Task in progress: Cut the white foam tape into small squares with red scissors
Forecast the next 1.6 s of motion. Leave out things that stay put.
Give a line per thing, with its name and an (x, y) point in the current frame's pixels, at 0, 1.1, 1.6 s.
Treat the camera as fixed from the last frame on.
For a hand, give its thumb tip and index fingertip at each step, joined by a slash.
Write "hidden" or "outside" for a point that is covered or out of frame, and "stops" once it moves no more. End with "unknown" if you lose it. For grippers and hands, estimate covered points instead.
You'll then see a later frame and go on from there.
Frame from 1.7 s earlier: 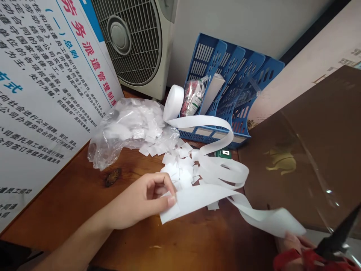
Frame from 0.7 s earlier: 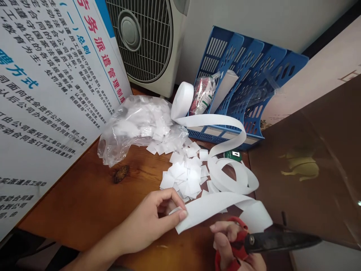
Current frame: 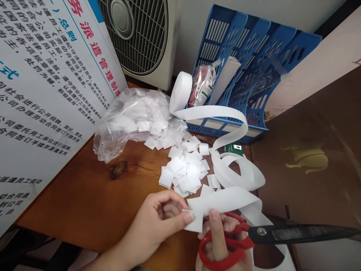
red-handled scissors: (259, 233) (254, 239) (248, 237)
small white foam square: (193, 221) (194, 207) (193, 207)
left hand: (195, 217)/(187, 216) (197, 203)/(196, 198) (195, 200)/(195, 197)
right hand: (213, 211)/(222, 231) (204, 213)/(216, 237) (200, 218)/(210, 236)

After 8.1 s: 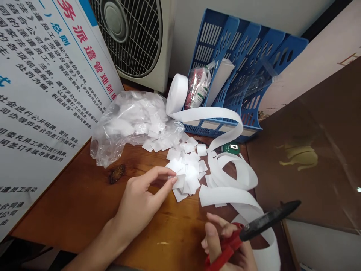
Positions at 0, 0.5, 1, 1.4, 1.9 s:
red-handled scissors: (244, 234) (249, 216) (264, 212) (244, 212) (243, 217)
long white foam tape strip: (232, 196) (241, 199) (238, 196) (218, 196) (219, 198)
small white foam square: (179, 181) (175, 170) (179, 172) (184, 185) (190, 203)
left hand: (173, 179)/(175, 178) (176, 168)/(178, 170) (177, 171)/(176, 170) (189, 209)/(184, 213) (191, 198)/(186, 197)
right hand: (208, 216)/(219, 233) (226, 202)/(236, 222) (224, 200)/(237, 217) (201, 203)/(214, 220) (199, 206)/(212, 221)

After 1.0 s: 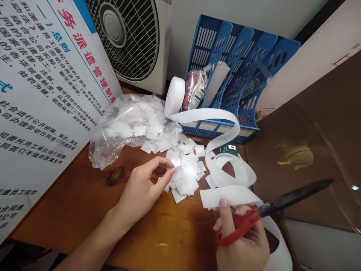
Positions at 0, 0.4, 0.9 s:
red-handled scissors: (261, 212) (240, 212) (240, 217)
long white foam tape strip: (234, 196) (215, 196) (215, 198)
small white foam square: (177, 173) (181, 186) (188, 204)
left hand: (174, 172)/(173, 171) (186, 210)/(181, 213) (188, 199)/(184, 198)
right hand: (221, 201)/(235, 217) (198, 203)/(212, 221) (196, 207)/(209, 221)

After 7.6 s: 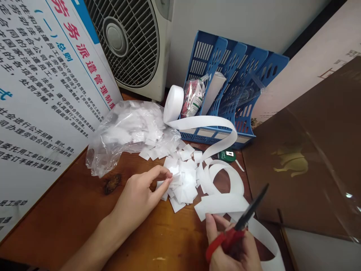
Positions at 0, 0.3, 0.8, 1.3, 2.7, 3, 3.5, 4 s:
red-handled scissors: (239, 227) (246, 212) hidden hidden (161, 223) stops
long white foam tape strip: (232, 203) (245, 199) (242, 207) (242, 207) (236, 191) (236, 189) (237, 185) (235, 184)
small white foam square: (175, 178) (173, 172) (173, 171) (146, 156) (184, 222) (184, 222) (184, 228) (199, 239)
left hand: (169, 180)/(170, 181) (166, 176)/(169, 178) (165, 176)/(168, 175) (144, 160)/(139, 157) (182, 209)/(183, 217) (182, 210)/(184, 218) (183, 216)/(183, 225) (198, 228)/(200, 233)
right hand: (210, 214)/(220, 220) (222, 203)/(227, 210) unknown

